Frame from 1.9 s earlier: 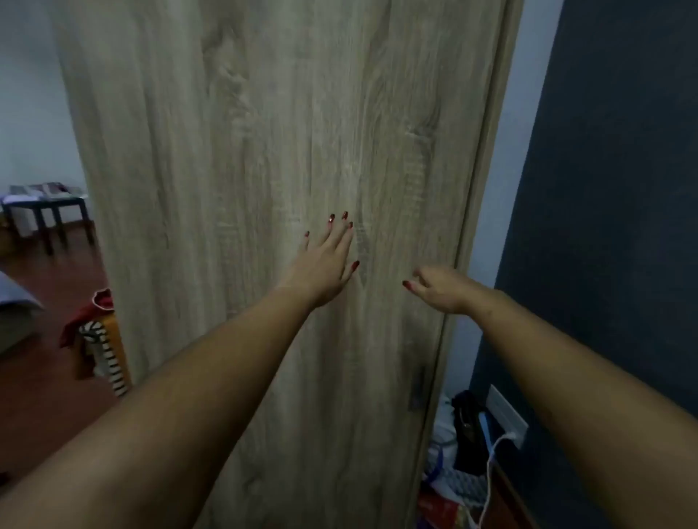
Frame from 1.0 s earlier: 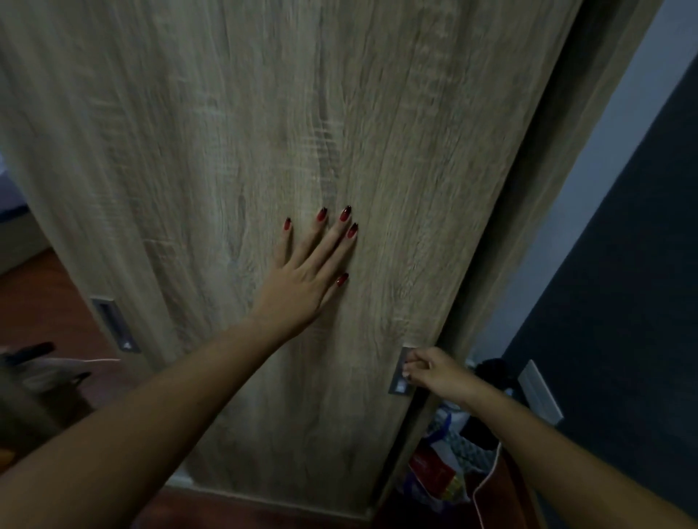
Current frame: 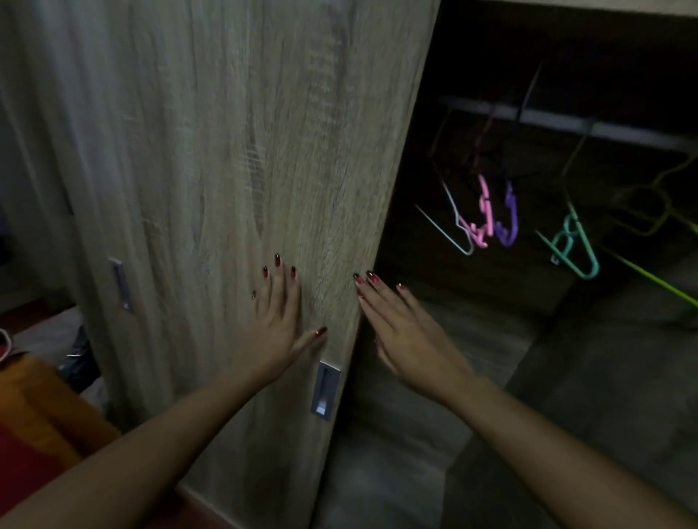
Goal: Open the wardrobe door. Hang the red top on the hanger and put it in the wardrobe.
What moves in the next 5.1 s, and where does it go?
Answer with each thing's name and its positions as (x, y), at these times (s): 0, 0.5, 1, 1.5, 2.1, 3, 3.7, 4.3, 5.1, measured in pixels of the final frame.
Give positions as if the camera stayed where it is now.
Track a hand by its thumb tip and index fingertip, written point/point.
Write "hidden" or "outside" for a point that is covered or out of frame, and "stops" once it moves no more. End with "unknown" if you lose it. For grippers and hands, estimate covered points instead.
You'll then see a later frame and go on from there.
wooden sliding wardrobe door: (234, 224) (180, 206) (161, 203) (151, 166) stops
red polo shirt with white trim: (20, 469) (20, 469) (20, 469) (20, 469) outside outside outside (320, 319) (358, 301)
white wire hanger: (447, 207) (447, 207) (447, 207) hidden hidden hidden hidden hidden (438, 190)
left hand: (324, 328)/(289, 270) (294, 315)/(245, 261) (276, 304)/(228, 255) (127, 323)/(91, 290) outside outside outside (260, 333)/(282, 313) (343, 218)/(365, 192)
right hand: (376, 340)/(358, 294) (319, 304)/(299, 264) (302, 293)/(278, 254) (179, 314)/(181, 286) outside outside outside (386, 112)/(378, 127) (446, 196)/(454, 186)

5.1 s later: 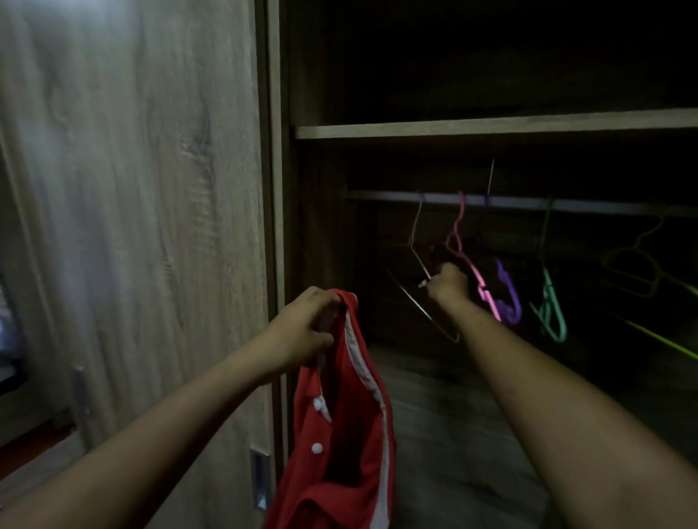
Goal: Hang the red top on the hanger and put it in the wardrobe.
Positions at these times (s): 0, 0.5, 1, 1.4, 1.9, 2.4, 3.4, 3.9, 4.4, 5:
red polo shirt with white trim: (338, 447) (317, 475) (368, 483) (401, 472) (407, 518) (417, 507) (377, 401) (382, 390) (386, 395) (386, 395)
white wire hanger: (423, 278) (415, 328) (403, 277) (427, 364) (414, 386) (404, 362) (408, 220) (408, 256) stops
left hand: (327, 332)/(346, 301) (317, 334)/(338, 301) (356, 349)/(371, 311) (317, 337)/(348, 322) (351, 377)/(375, 353) (344, 366)/(337, 377) (324, 290)/(334, 282) (285, 300)/(299, 289) (180, 345)/(200, 341) outside
right hand: (433, 282)/(439, 270) (423, 313)/(419, 306) (459, 292)/(458, 293) (457, 377)/(458, 391) (418, 372)/(416, 381) (474, 406)/(456, 384) (403, 256)/(403, 227) (391, 290)/(392, 268) (214, 333)/(221, 327) outside

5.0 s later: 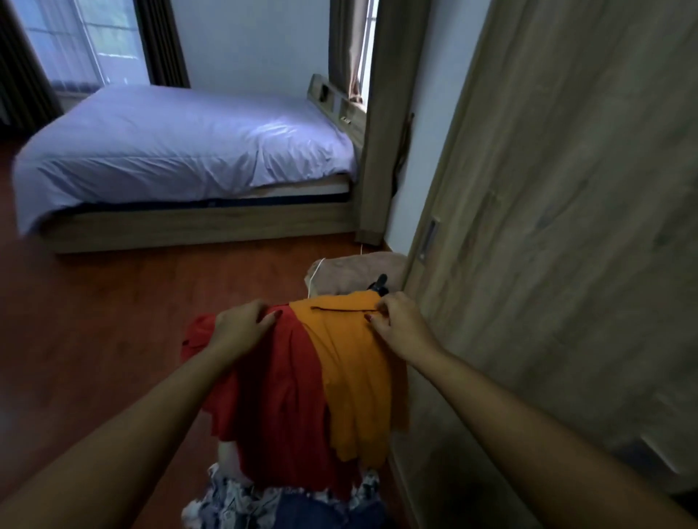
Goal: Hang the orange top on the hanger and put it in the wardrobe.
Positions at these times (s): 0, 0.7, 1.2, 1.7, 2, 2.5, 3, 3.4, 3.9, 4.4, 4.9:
orange T-shirt: (351, 371) (354, 335) (442, 355) outside hidden hidden hidden hidden hidden hidden hidden
left hand: (275, 312)/(268, 310) (276, 295)/(281, 286) (419, 307)/(430, 267) outside outside unknown
right hand: (368, 312)/(376, 304) (411, 212)/(406, 217) unknown

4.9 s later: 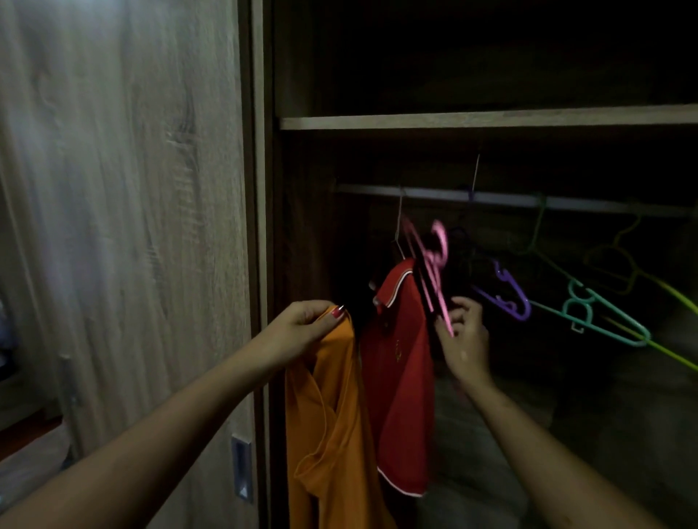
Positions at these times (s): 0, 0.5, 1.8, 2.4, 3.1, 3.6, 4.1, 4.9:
orange T-shirt: (330, 436) (337, 447) (319, 464) (331, 451) (345, 483) (395, 496) (396, 481) (395, 466)
pink plastic hanger: (434, 273) (468, 291) (394, 328) (421, 307) (396, 385) (393, 373) (418, 355) (403, 324)
left hand: (341, 310)/(347, 331) (357, 303)/(359, 328) (320, 304)/(316, 328) (350, 295)/(346, 326) (279, 310)/(284, 308) (328, 324)/(332, 337) (294, 332)/(302, 352) (315, 332)/(324, 347)
right hand: (441, 326)/(451, 305) (488, 318)/(469, 335) (407, 363)/(397, 379) (405, 358)/(388, 372) (423, 422)/(429, 447) (406, 376)/(412, 397) (427, 364)/(434, 383) (490, 361)/(481, 381)

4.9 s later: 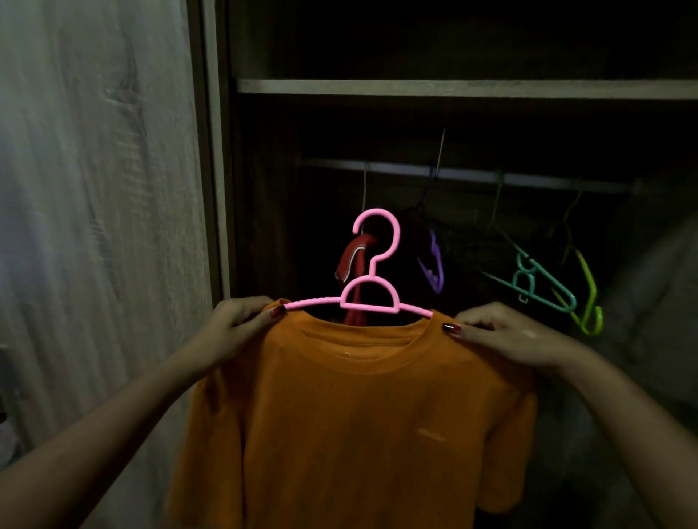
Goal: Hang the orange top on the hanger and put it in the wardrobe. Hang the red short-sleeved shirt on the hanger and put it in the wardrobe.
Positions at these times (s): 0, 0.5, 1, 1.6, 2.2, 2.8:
red polo shirt with white trim: (354, 267) (333, 299) (313, 328) (287, 344) (303, 359) hidden
orange T-shirt: (360, 431) (390, 386) (414, 352) (352, 343) (383, 360) hidden
pink plastic hanger: (370, 300) (384, 250) (399, 199) (379, 191) (365, 189) hidden

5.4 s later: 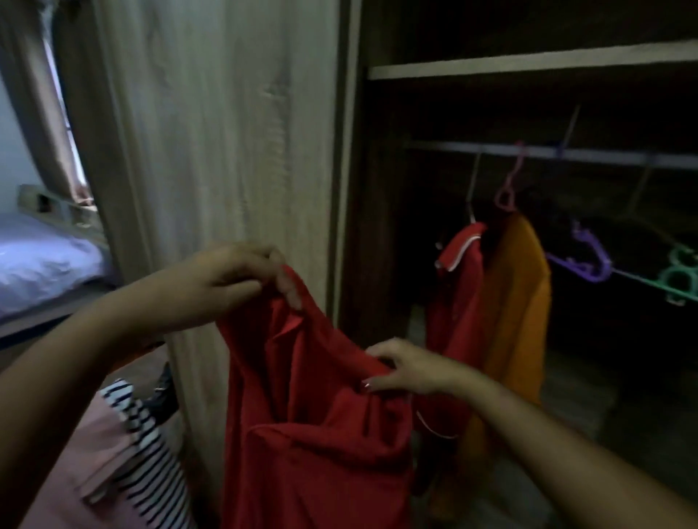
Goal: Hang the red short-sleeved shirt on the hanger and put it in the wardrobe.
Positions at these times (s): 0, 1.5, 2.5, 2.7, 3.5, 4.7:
red polo shirt with yellow trim: (316, 425) (367, 378) (439, 415) (460, 440) (465, 440) (537, 445)
purple plastic hanger: (580, 253) (548, 292) (499, 334) (498, 351) (502, 307) (584, 300)
left hand: (264, 324)/(283, 327) (385, 302)/(399, 295) (370, 272)/(401, 260) (393, 288)/(432, 276) (408, 297)/(395, 313) (463, 253)/(481, 261)
right hand: (364, 386)/(362, 376) (549, 270)/(542, 271) (512, 347)/(514, 372) (497, 350)/(511, 366) (590, 344)/(575, 352) outside/(692, 349)

